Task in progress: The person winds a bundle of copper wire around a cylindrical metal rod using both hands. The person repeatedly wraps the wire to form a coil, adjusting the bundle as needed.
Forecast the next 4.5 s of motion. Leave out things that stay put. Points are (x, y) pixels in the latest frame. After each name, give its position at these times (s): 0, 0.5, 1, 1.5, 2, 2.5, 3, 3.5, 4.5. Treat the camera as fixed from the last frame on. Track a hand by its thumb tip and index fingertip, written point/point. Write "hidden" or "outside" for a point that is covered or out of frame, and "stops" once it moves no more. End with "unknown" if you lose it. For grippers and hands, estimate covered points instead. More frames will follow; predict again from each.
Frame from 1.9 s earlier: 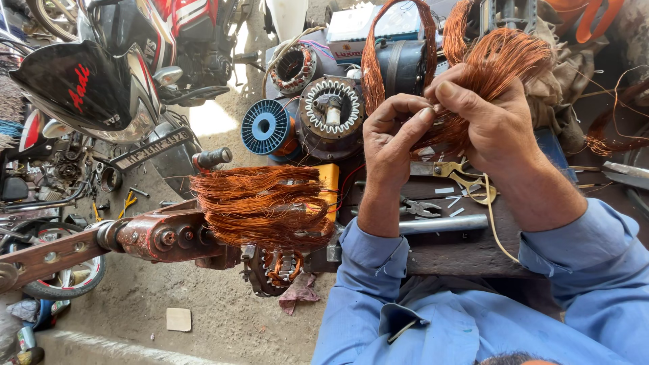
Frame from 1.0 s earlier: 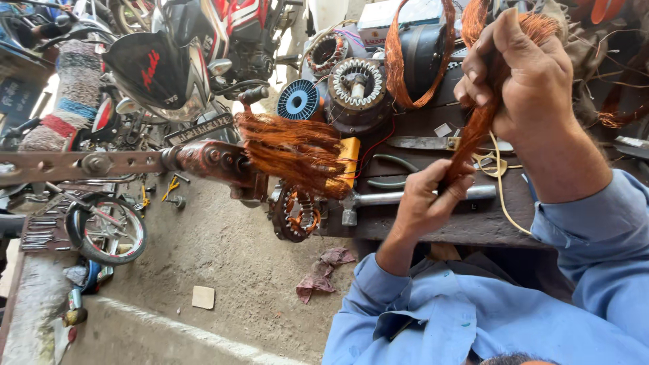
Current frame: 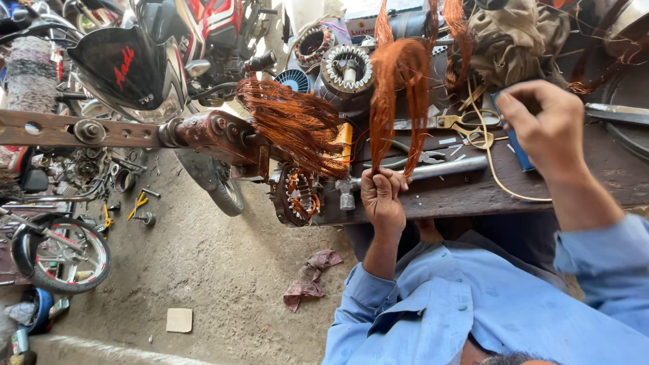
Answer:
thick copper wire coil: (401, 93) (392, 83) (386, 81) (398, 80) (399, 77) (384, 77) (384, 72) (419, 27) (433, 23)
thin copper wire coil: (456, 35) (453, 24) (436, 22) (484, 17) (467, 24) (424, 28) (429, 26) (450, 29) (468, 16)
left hand: (378, 179)/(390, 176) (373, 175)/(386, 170) (370, 172)/(384, 165) (376, 172)/(390, 169) (379, 168)/(393, 166) (372, 163)/(386, 158) (373, 158)/(387, 149) (410, 73)/(427, 74) (459, 64)/(414, 37)
right hand: (500, 95)/(501, 100) (447, 49)/(456, 46) (445, 42)/(454, 45) (486, 30)/(490, 37) (470, 35)/(472, 39) (427, 48)/(436, 54) (416, 63)/(427, 45) (459, 62)/(447, 62) (454, 38)/(452, 30)

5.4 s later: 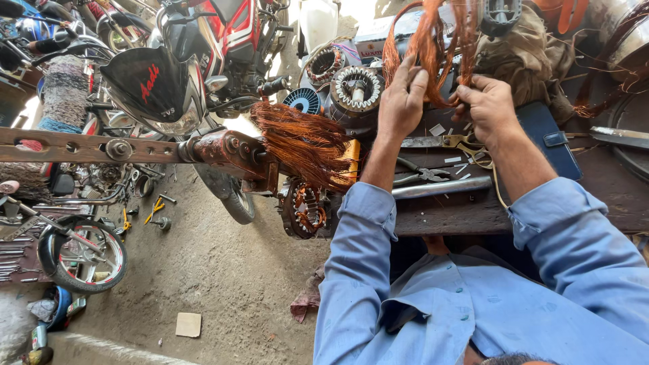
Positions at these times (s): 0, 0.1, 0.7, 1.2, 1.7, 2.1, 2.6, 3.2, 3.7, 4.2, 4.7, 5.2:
thick copper wire coil: (430, 51) (431, 51) (420, 57) (423, 59) (426, 57) (413, 62) stops
thin copper wire coil: (462, 49) (463, 49) (456, 57) (457, 57) (463, 55) (449, 56) stops
dark copper wire coil: (608, 69) (608, 69) (608, 69) (608, 69) (608, 69) (608, 69) (608, 69) (608, 69) (635, 36) (618, 37) (612, 43) (503, 94)
left hand: (427, 57)/(410, 33) (428, 70)/(410, 41) (419, 63)/(394, 43) (417, 88)/(404, 85) (425, 89)/(407, 84) (432, 94)/(409, 88) (443, 149)/(424, 140) (455, 180)/(453, 168) (375, 326)/(379, 317) (354, 339)/(357, 333) (385, 297)/(390, 289) (410, 156)/(396, 142)
right hand: (449, 72)/(443, 72) (451, 69)/(448, 69) (455, 83)/(450, 80) (459, 89)/(475, 74) (463, 90)/(486, 67) (464, 104)/(494, 76) (460, 137)/(480, 105) (635, 121)/outside (587, 89)/(607, 82) (595, 77)/(593, 74) (589, 87)/(585, 81) (516, 127)/(499, 118)

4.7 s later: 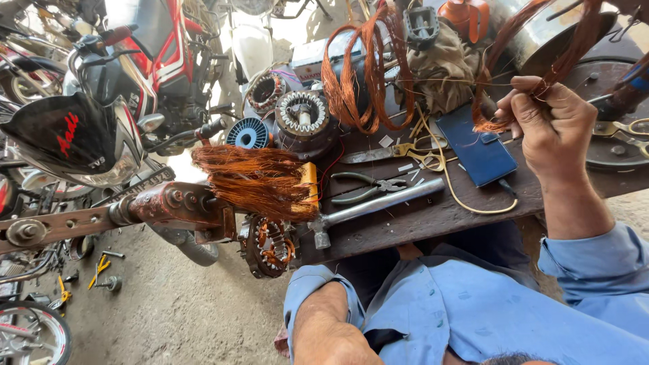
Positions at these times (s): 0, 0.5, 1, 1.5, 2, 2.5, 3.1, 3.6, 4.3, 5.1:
dark copper wire coil: (537, 61) (457, 113) (397, 156) (409, 173) (392, 154) (386, 151) (387, 159) (399, 171) (403, 173) (394, 175)
left hand: outside/(387, 364) (372, 182)/(355, 170) (399, 174)/(401, 161) (334, 166)/(354, 179) (342, 127)/(361, 113) (342, 115)/(362, 113) (406, 176)/(400, 160) (405, 186)/(400, 169) (403, 188)/(404, 180) (400, 192)/(398, 181)
right hand: (518, 94)/(513, 89) (464, 139)/(446, 132) (422, 173)/(409, 172) (468, 162)/(462, 159) (439, 158)/(436, 141) (412, 198)/(405, 195) (420, 199)/(408, 198) (419, 200)/(415, 197) (425, 197)/(421, 197) (422, 189)/(420, 190)

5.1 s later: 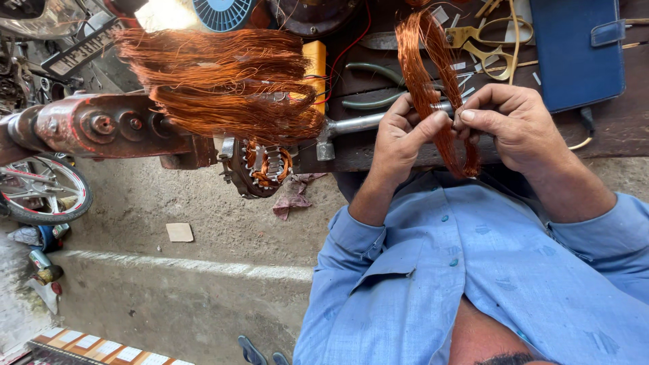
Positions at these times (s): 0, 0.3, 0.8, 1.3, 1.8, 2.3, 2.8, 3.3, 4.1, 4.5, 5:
left hand: (437, 116)/(437, 95) (438, 125)/(435, 94) (437, 130)/(438, 102) (436, 129)/(436, 104) (436, 131)/(439, 104) (436, 133)/(438, 106) (443, 137)/(445, 115) (441, 136)/(441, 113) (445, 129)/(448, 115) (439, 131)/(443, 121) (434, 128)/(437, 123)
right hand: (469, 113)/(465, 113) (463, 116)/(454, 102) (468, 103)/(453, 107) (470, 97)/(458, 101) (469, 100)/(462, 101) (468, 100)/(460, 102) (466, 92)/(457, 97) (481, 82)/(469, 89) (461, 96)/(458, 98) (468, 110)/(465, 110) (472, 110)/(471, 112)

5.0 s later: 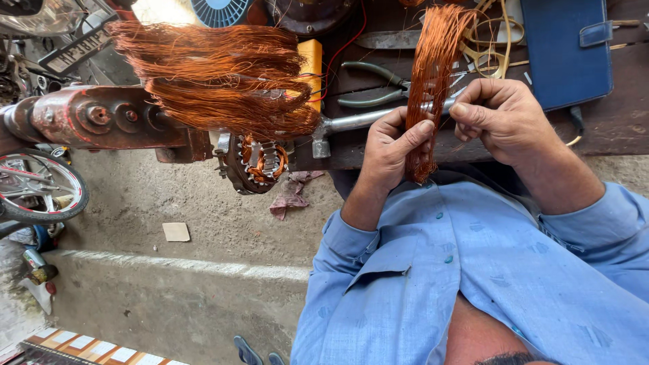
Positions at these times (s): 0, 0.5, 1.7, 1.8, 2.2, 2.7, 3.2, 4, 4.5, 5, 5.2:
right hand: (463, 106)/(462, 108) (458, 97)/(449, 95) (464, 84)/(460, 87) (473, 81)/(467, 87) (463, 85)/(458, 87) (483, 78)/(477, 84) (469, 92)/(466, 96) (467, 93)/(467, 97) (468, 99)/(466, 102) (472, 109)/(467, 106) (448, 119)/(445, 114)

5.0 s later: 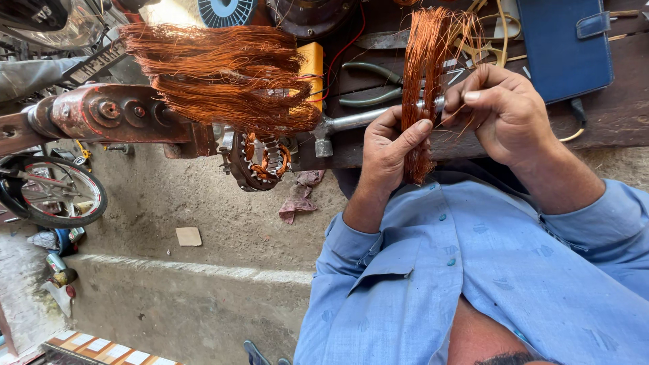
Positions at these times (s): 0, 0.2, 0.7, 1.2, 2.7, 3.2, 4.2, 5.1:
right hand: (470, 97)/(466, 94) (448, 109)/(445, 105) (456, 105)/(450, 103) (460, 99)/(457, 98) (466, 95)/(463, 90) (454, 98)/(453, 98) (458, 99)/(453, 92) (454, 107)/(454, 104)

